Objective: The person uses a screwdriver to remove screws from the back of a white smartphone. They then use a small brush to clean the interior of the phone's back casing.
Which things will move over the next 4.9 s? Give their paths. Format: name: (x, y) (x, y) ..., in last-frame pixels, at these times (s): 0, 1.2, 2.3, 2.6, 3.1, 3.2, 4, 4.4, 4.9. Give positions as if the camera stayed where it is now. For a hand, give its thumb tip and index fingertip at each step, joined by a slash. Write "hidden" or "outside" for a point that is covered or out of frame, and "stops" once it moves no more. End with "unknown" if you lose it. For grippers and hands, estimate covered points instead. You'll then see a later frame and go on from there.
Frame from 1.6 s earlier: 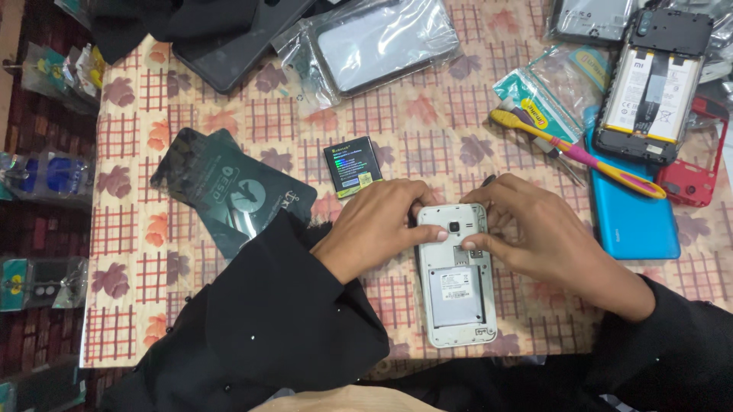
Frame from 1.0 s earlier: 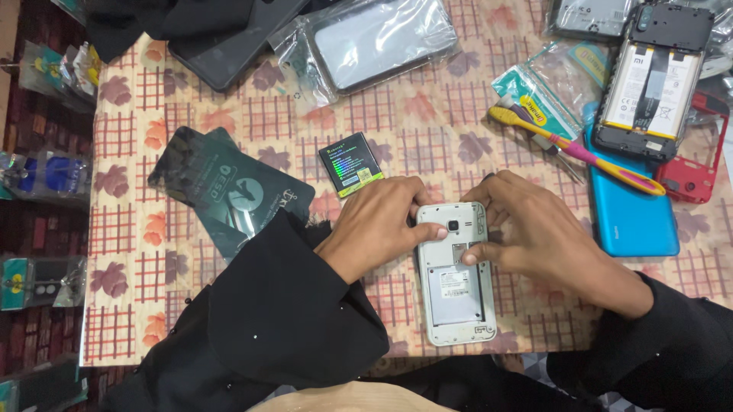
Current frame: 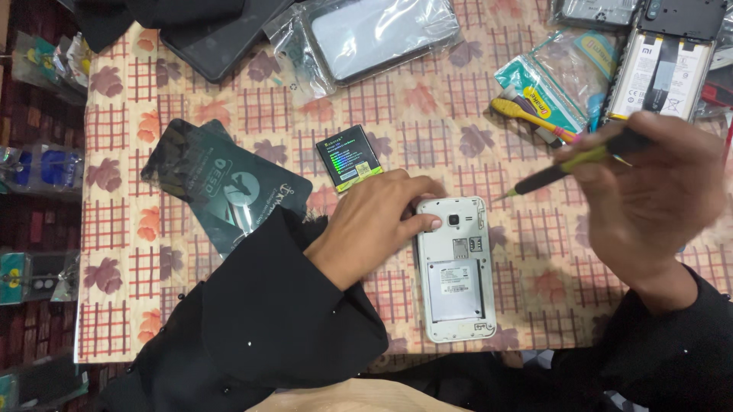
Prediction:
green and black screwdriver: (578, 162) (556, 188) (554, 191) (547, 191) (541, 197) (542, 196) (541, 204) stops
right hand: (573, 153)/(616, 109) (566, 186)/(611, 162) (548, 201)/(597, 164) (509, 208)/(571, 165) (511, 211)/(571, 173) (511, 211)/(569, 172) (505, 219)/(567, 187) stops

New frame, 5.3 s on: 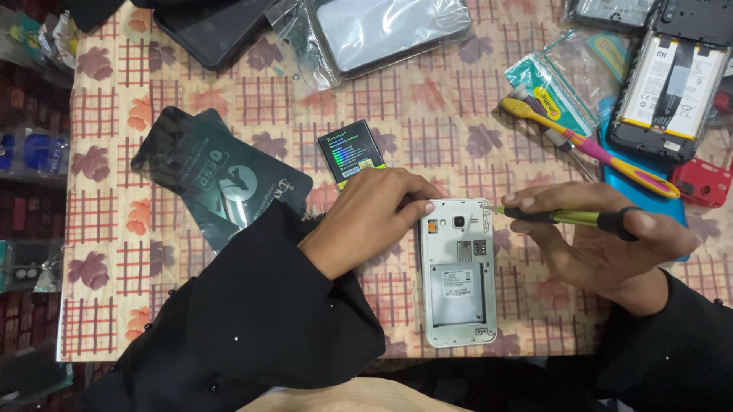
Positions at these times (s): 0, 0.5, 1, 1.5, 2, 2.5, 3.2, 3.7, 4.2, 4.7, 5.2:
white smartphone with back cover off: (458, 272) (459, 271) (459, 269) (459, 269) (459, 269) (458, 270) (455, 266) (453, 266) (452, 245) (448, 242) (457, 245)
green and black screwdriver: (565, 216) (547, 220) (540, 230) (533, 238) (539, 234) (537, 216) (518, 136) (520, 160) stops
left hand: (427, 206)/(436, 198) (439, 254)/(434, 201) (439, 252)/(433, 199) (440, 251)/(434, 197) (440, 251)/(433, 198) (439, 252)/(432, 198) (437, 257)/(430, 189) (436, 266)/(433, 193) (436, 249)/(433, 174) (431, 245)/(426, 171) (437, 250)/(424, 170)
right hand: (521, 225)/(609, 205) (509, 239)/(592, 206) (506, 253)/(580, 222) (512, 239)/(592, 232) (507, 251)/(559, 208) (496, 238)/(569, 209) (519, 181)/(507, 129) (502, 202)/(486, 170) (481, 237)/(470, 162) (486, 246)/(472, 168) (480, 243)/(474, 204)

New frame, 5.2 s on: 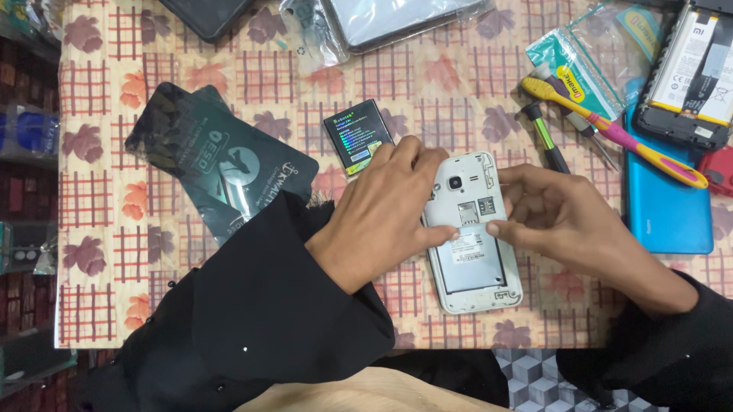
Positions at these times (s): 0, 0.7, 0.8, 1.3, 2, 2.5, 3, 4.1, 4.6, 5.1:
green and black screwdriver: (551, 148) (551, 148) (551, 148) (551, 148) (582, 185) (544, 209) (541, 227) (549, 228) stops
left hand: (448, 240)/(437, 154) (446, 244)/(422, 168) (447, 244)/(423, 168) (445, 245)/(432, 163) (476, 294)/(470, 170) (471, 297)/(468, 172) (473, 297)/(468, 171) (477, 295)/(471, 172) (473, 279)/(473, 171) (463, 240)/(474, 169)
right hand: (494, 232)/(488, 190) (479, 233)/(492, 195) (480, 234)/(495, 197) (525, 180)/(525, 152) (558, 201)/(650, 142) (540, 230)/(591, 181) (533, 252)/(576, 205) (524, 258)/(568, 218) (542, 263)/(589, 216) (532, 247)/(577, 208)

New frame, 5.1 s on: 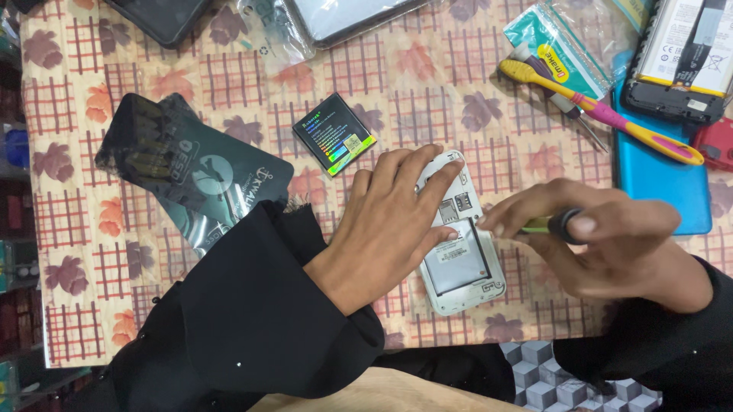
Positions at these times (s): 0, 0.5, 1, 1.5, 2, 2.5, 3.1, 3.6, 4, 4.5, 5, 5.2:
white smartphone with back cover off: (457, 232) (459, 234) (458, 234) (450, 219) (449, 223) (453, 220) (453, 220) (454, 219) (453, 216) (434, 206) stops
green and black screwdriver: (535, 227) (527, 230) (557, 228) (514, 141) (521, 156) (521, 156) (521, 156) (536, 172) (589, 237) (609, 237) (638, 244) (647, 243)
left hand: (449, 238)/(455, 163) (448, 240)/(455, 164) (450, 238)/(456, 165) (446, 217)/(463, 164) (450, 219)/(457, 166) (444, 287)/(459, 166) (444, 290)/(461, 166) (437, 290)/(456, 166) (440, 282)/(460, 168) (480, 269)/(462, 273) (489, 274)/(480, 261) (488, 274)/(485, 258)
right hand: (519, 245)/(557, 212) (519, 252)/(545, 221) (544, 251)/(545, 221) (517, 168)/(508, 129) (488, 301)/(476, 279) (492, 299)/(481, 281) (494, 257)/(503, 230) (544, 200)/(578, 121) (591, 266)/(596, 214) (595, 252)/(634, 221) (617, 245)/(725, 249) (617, 244)/(730, 254)

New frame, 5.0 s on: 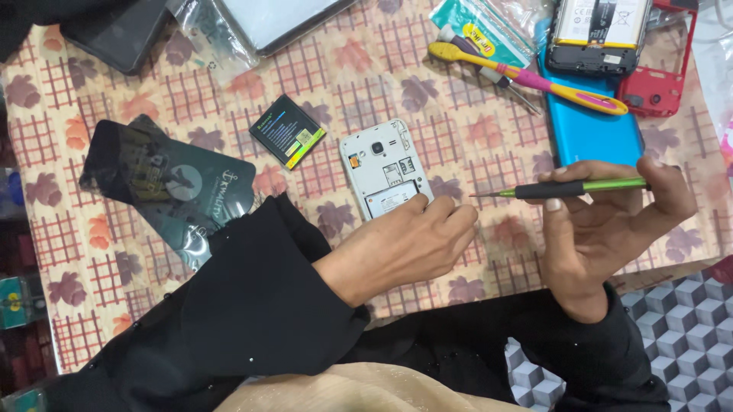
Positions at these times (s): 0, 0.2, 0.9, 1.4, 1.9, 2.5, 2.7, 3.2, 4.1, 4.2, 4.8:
white smartphone with back cover off: (389, 188) (391, 187) (394, 202) (394, 202) (400, 202) (398, 196) (396, 196) (396, 194) (396, 196) (397, 195) (388, 183)
green and black screwdriver: (569, 189) (577, 187) (643, 200) (634, 197) (553, 246) (508, 286) (509, 287) (509, 286) (489, 275) (489, 280) (596, 231)
left hand: (448, 240)/(438, 229) (447, 241)/(442, 225) (444, 192)/(450, 170) (449, 135)/(453, 112) (411, 279)/(426, 161) (422, 259)/(427, 161) (422, 261)/(427, 161) (420, 262)/(426, 160) (422, 262)/(428, 161) (422, 263)/(428, 161) (413, 256)/(435, 219)
right hand: (558, 195)/(636, 177) (558, 195)/(640, 181) (599, 197)/(724, 211) (603, 203)/outside (538, 244)/(627, 250) (496, 291)/(576, 311) (497, 291)/(577, 322) (499, 307)/(554, 313) (473, 284)/(519, 279) (470, 290)/(513, 282) (574, 236)/(669, 247)

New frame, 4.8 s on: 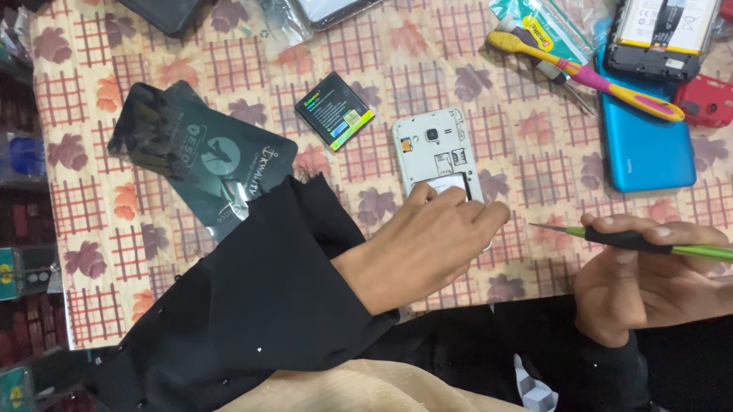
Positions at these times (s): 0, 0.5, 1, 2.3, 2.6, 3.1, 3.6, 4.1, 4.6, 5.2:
white smartphone with back cover off: (441, 179) (443, 184) (444, 185) (439, 198) (439, 198) (439, 198) (441, 195) stops
green and black screwdriver: (647, 243) (636, 251) (628, 245) (594, 262) (598, 266) (595, 263) (554, 266) (537, 274) (505, 272) (522, 269)
left hand: (461, 255)/(489, 219) (493, 268)/(482, 262) (488, 260)/(480, 270) (510, 128)/(548, 93) (510, 128)/(532, 110) (515, 126)/(551, 89) (439, 254)/(470, 162) stops
right hand: (622, 247)/(727, 264) (602, 250)/outside (591, 241)/outside (560, 258)/(677, 279) (560, 263)/(680, 289) (559, 255)/(677, 282) (531, 270)/(637, 273) (512, 298)/(603, 291) (489, 280)/(536, 273) (498, 275)/(524, 250)

